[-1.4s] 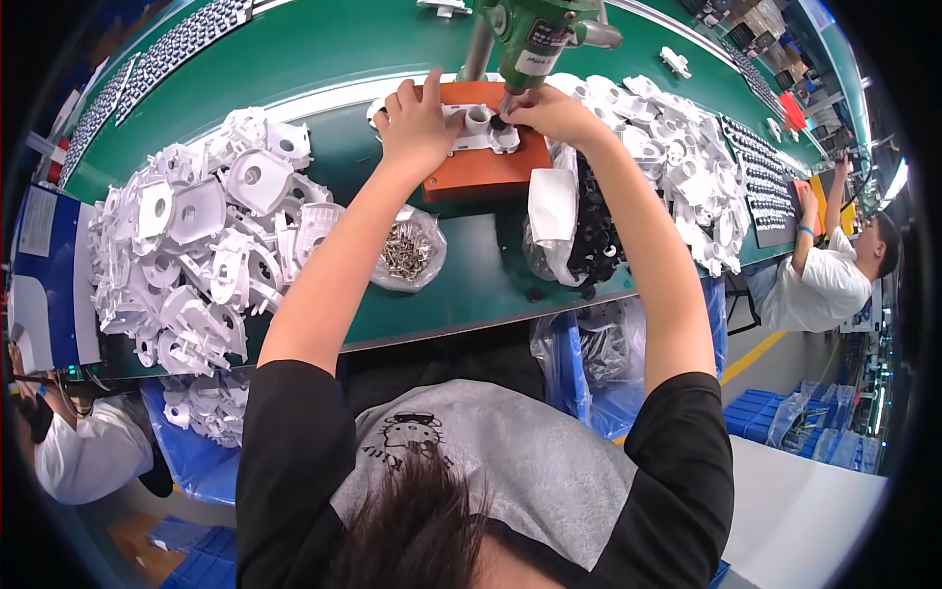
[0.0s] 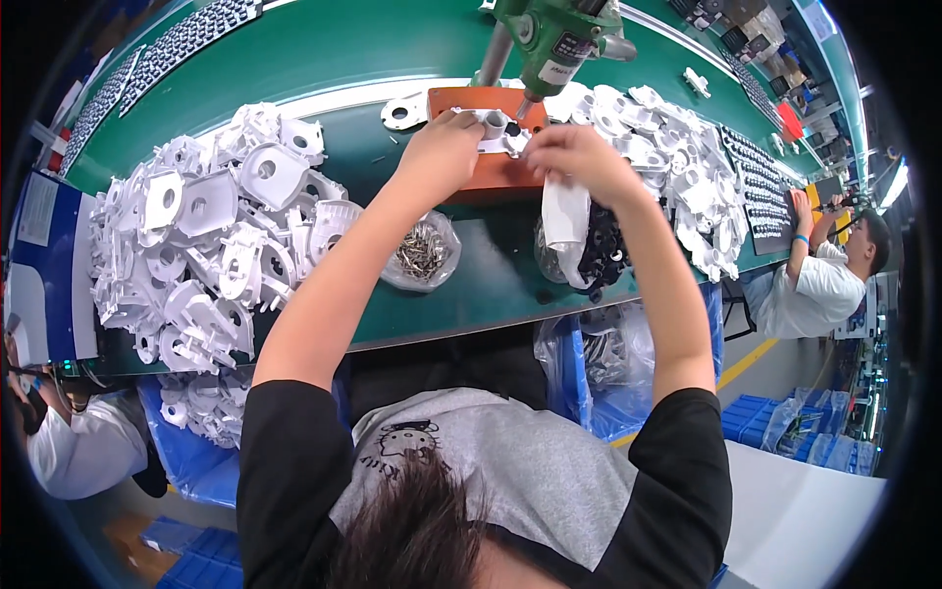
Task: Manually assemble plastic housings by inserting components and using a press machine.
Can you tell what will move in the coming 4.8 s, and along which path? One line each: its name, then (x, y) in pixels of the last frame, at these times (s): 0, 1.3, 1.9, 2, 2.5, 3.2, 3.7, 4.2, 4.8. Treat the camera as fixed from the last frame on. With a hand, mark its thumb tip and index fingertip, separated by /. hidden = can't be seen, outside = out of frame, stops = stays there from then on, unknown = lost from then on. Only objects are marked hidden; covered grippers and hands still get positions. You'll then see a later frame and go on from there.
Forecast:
white plastic housing assembly: (492, 131) (520, 92) (581, 130) (592, 137) (614, 138) (468, 85) (437, 28) stops
metal press lever: (617, 18) (671, 8) (698, 45) (656, 33) (620, 16) stops
white plastic housing base: hidden hidden hidden hidden hidden hidden hidden (378, 174) (424, 235)
white plastic housing cover with tube: hidden hidden hidden hidden hidden (701, 180) (691, 190) (504, 191) (464, 236)
left hand: (468, 141)/(468, 135) (473, 152)/(477, 139) (467, 150)/(474, 130) (470, 146)/(479, 113) (481, 127)/(493, 104) (442, 82)/(431, 85) (346, 192)/(347, 156) (379, 158)/(396, 142) (450, 213)/(476, 228)
right hand: (521, 157)/(517, 156) (782, 55)/(772, 61) (802, 31)/(784, 3) outside (671, 185)/(687, 153) (688, 182)/(706, 152) (673, 200)/(693, 165) (484, 261)/(521, 160) (454, 288)/(450, 203)

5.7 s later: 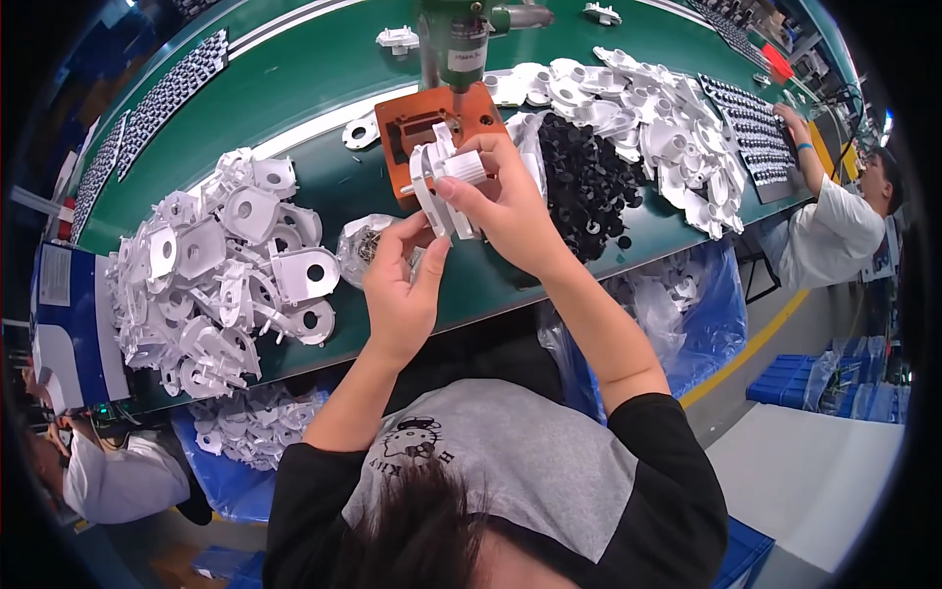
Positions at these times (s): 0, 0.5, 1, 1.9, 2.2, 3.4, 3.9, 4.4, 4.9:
white plastic housing base: (430, 191) (462, 194) (476, 197) (452, 205) (447, 221) (440, 143) stops
white plastic housing cover with tube: (458, 174) (481, 185) (465, 183) (468, 201) (464, 214) (443, 130) (439, 128) (439, 127) (446, 131)
small black plastic cap: hidden hidden hidden hidden hidden (550, 123) (459, 121) stops
left hand: (444, 244)/(429, 213) (471, 258)/(446, 205) (427, 233)/(418, 221) (483, 270)/(455, 249) (483, 269)/(426, 233) (415, 128)/(414, 109) (419, 151)/(423, 141) stops
right hand: (438, 185)/(460, 149) (479, 153)/(464, 157) (507, 143)/(459, 148) (472, 170)/(466, 170) (461, 202)/(453, 196) (563, 126)/(557, 119) (460, 117)/(459, 114) (462, 133)/(477, 116) (410, 260)/(402, 254)

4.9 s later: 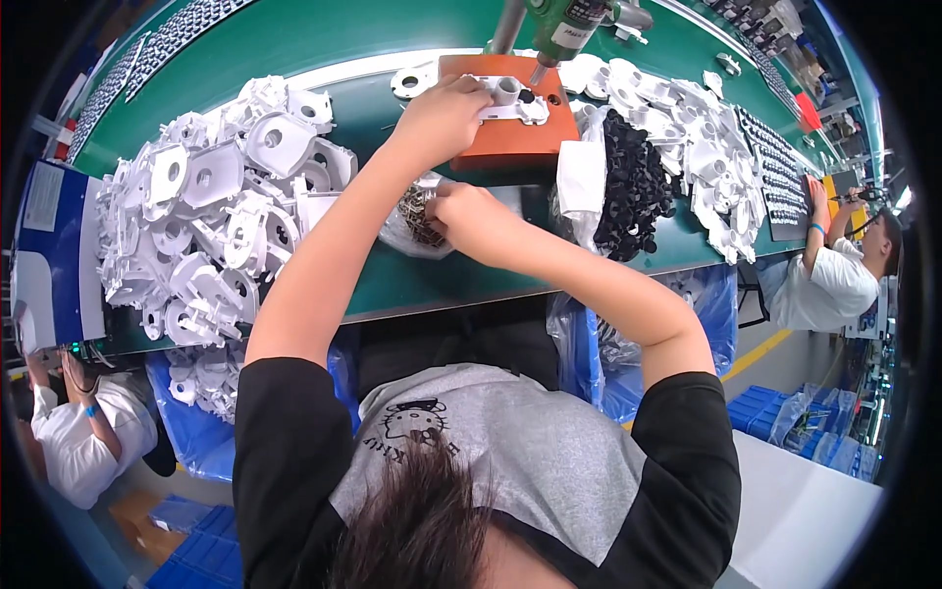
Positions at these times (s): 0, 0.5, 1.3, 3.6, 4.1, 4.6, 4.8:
white plastic housing base: (505, 112) (495, 104) (511, 99) outside stops
white plastic housing cover with tube: (509, 99) (511, 97) (510, 95) (370, 18) hidden hidden hidden
white plastic housing base: hidden hidden hidden hidden (304, 116) (459, 165) (466, 181)
white plastic housing cover with tube: hidden hidden hidden (719, 215) (727, 228) (515, 154) (500, 164)
left hand: (477, 108)/(485, 100) (476, 112)/(486, 103) (473, 113)/(484, 102) (397, 68)/(377, 42) (318, 117)/(316, 112) (457, 88)/(473, 127) (445, 93)/(483, 138)
right hand: (445, 223)/(437, 215) (551, 91)/(545, 90) (532, 89)/(533, 80) (710, 213)/(722, 220) (733, 229)/(742, 222) (555, 206)/(542, 183) (518, 213)/(499, 194)

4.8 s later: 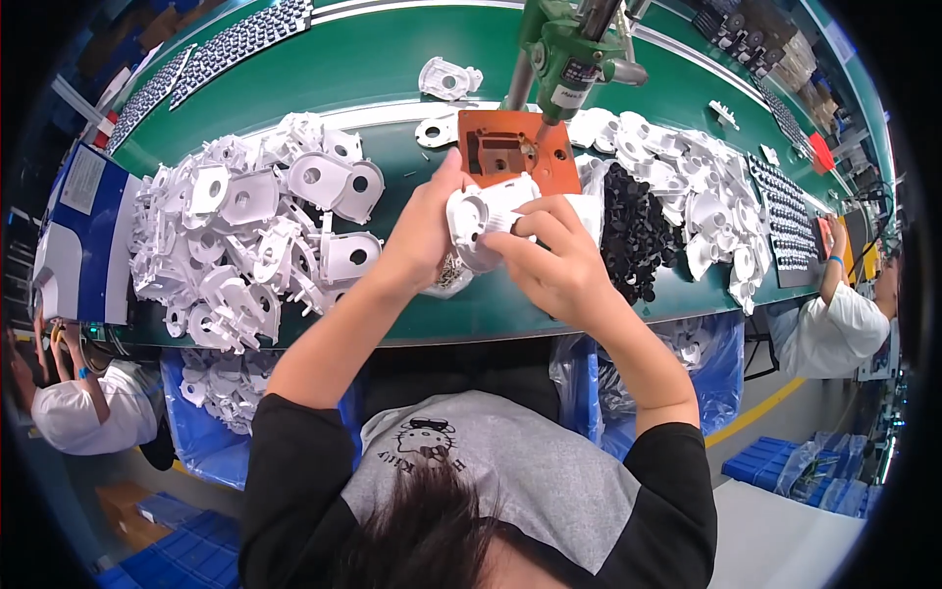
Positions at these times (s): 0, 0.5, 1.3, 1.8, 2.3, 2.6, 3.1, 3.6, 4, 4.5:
white plastic housing base: (468, 228) (471, 247) (513, 182) (525, 164) (522, 161) (512, 162) stops
white plastic housing cover with tube: (497, 215) (491, 237) (497, 166) (509, 151) (518, 151) stops
small black plastic cap: hidden hidden (661, 229) (666, 238) (542, 144) (532, 152) stops
small metal pin: hidden hidden hidden hidden hidden hidden hidden hidden (429, 242) (543, 145)
left hand: (454, 150)/(485, 191) (464, 174)/(490, 205) (482, 137)/(488, 133) (495, 120)/(509, 109) (519, 209)/(503, 163) (515, 206)/(502, 159) (494, 166)/(496, 161) (495, 166)/(501, 155) (497, 165)/(500, 156) (505, 178)/(499, 160)
right hand: (513, 259)/(493, 241) (503, 268)/(493, 251) (650, 234)/(656, 222) (666, 240)/(665, 231) (547, 145)/(546, 138) (538, 160)/(535, 149) (481, 235)/(473, 221) (446, 254)/(435, 243) (442, 258)/(433, 249) (548, 145)/(551, 135)

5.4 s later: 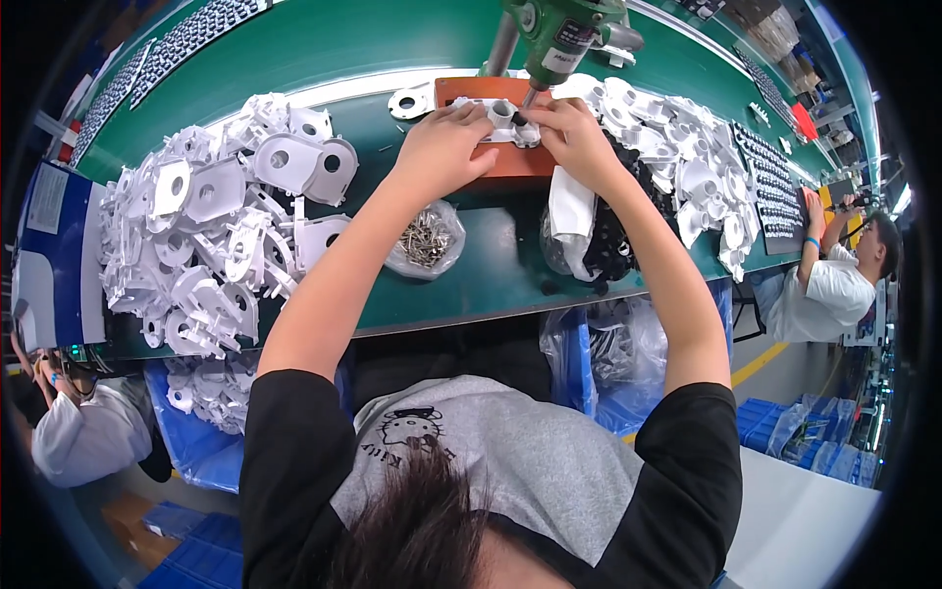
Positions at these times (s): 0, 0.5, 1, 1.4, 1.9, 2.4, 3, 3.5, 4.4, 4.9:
metal press lever: (624, 15) (624, 15) (661, 75) (753, 40) (620, 9) stops
white plastic housing base: (500, 134) (497, 125) (480, 113) (543, 130) (438, 35) (499, 19) stops
white plastic housing cover with tube: (503, 118) (501, 118) (463, 115) (487, 116) (415, 42) hidden hidden hidden hidden hidden
white plastic housing base: (286, 163) (286, 163) (286, 163) (286, 163) (293, 162) (298, 162) (505, 171) (517, 215) (500, 133) (495, 130)
white plastic housing cover with tube: hidden hidden hidden hidden hidden (702, 223) (553, 193) (522, 192) (494, 121) (496, 116)
small black plastic cap: hidden hidden hidden hidden hidden hidden hidden hidden (596, 131) (513, 120)
left hand: (491, 151)/(480, 127) (499, 175)/(483, 126) (475, 173)/(457, 118) (481, 133)/(470, 95) (401, 32)/(390, 27) (324, 147)/(321, 133) (463, 142)/(466, 132) (503, 220)/(487, 174) (475, 101)/(482, 93) (474, 130)/(476, 112)
right hand: (540, 131)/(524, 113) outside (808, 141)/(774, 130) outside (697, 198)/(710, 193) (700, 214)/(717, 213) (571, 220)/(586, 183) (524, 213)/(534, 179) (600, 140)/(600, 124) (522, 124)/(523, 118)

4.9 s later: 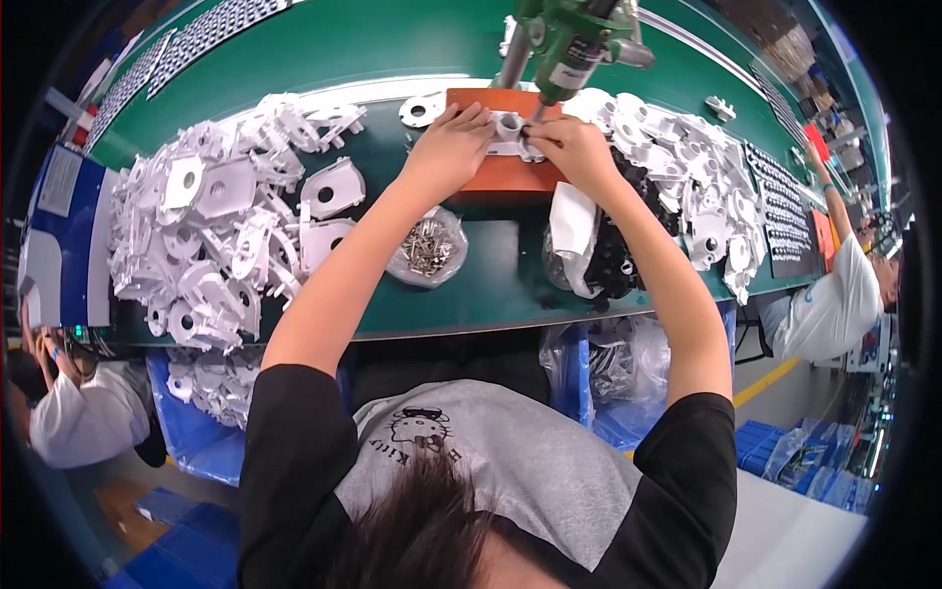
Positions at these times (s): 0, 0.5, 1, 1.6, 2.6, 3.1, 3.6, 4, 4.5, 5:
metal press lever: (634, 24) (634, 24) (634, 24) (634, 24) (634, 24) (636, 30) (682, 146) (668, 32) (638, 19) (638, 19)
white plastic housing base: (503, 143) (498, 148) (508, 146) (508, 144) (510, 142) (510, 124) (506, 132) (514, 145) (413, 58) (343, 45)
white plastic housing cover with tube: (508, 128) (505, 130) (511, 130) (511, 130) (509, 130) (510, 120) (507, 122) (514, 132) (418, 51) hidden
white plastic housing base: (339, 121) (339, 121) (339, 121) (339, 121) (339, 121) (339, 121) (339, 121) (339, 121) (350, 111) (363, 101)
small metal pin: hidden hidden (429, 232) (536, 127) (527, 130) hidden hidden hidden hidden hidden
left hand: (485, 141)/(488, 123) (481, 146)/(484, 140) (485, 146)/(492, 135) (488, 152)/(491, 137) (487, 155)/(491, 138) (498, 146)/(503, 127) (483, 144)/(482, 130) (481, 141)/(483, 108) (421, 53)/(403, 39) (345, 102)/(346, 90)
right hand: (533, 137)/(535, 131) (491, 200)/(488, 189) (443, 240)/(444, 234) (543, 125)/(544, 128) (522, 130)/(556, 126) (665, 28)/(661, 17) (741, 201)/(748, 208) outside (679, 162)/(686, 151) (682, 163)/(689, 164)

